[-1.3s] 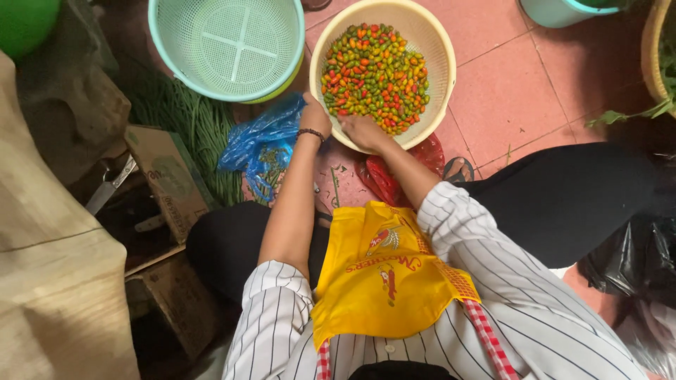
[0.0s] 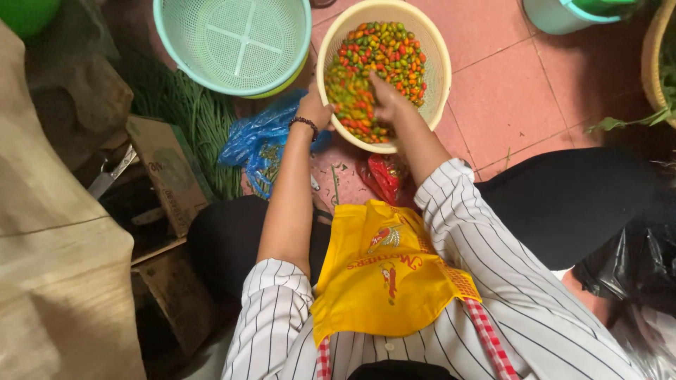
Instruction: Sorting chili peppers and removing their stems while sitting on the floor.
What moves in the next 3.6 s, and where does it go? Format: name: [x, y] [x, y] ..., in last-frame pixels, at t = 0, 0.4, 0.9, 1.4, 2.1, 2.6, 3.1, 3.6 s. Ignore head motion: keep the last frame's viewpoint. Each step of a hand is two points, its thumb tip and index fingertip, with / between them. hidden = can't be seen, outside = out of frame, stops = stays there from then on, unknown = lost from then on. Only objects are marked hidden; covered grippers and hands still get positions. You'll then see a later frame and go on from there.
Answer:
right hand: [371, 70]/[353, 78] [403, 24]/[402, 23] [355, 43]/[358, 47] [402, 64]/[406, 68] [396, 12]/[372, 37] [371, 94]/[388, 95] [419, 17]/[384, 41] [433, 147]/[438, 145]

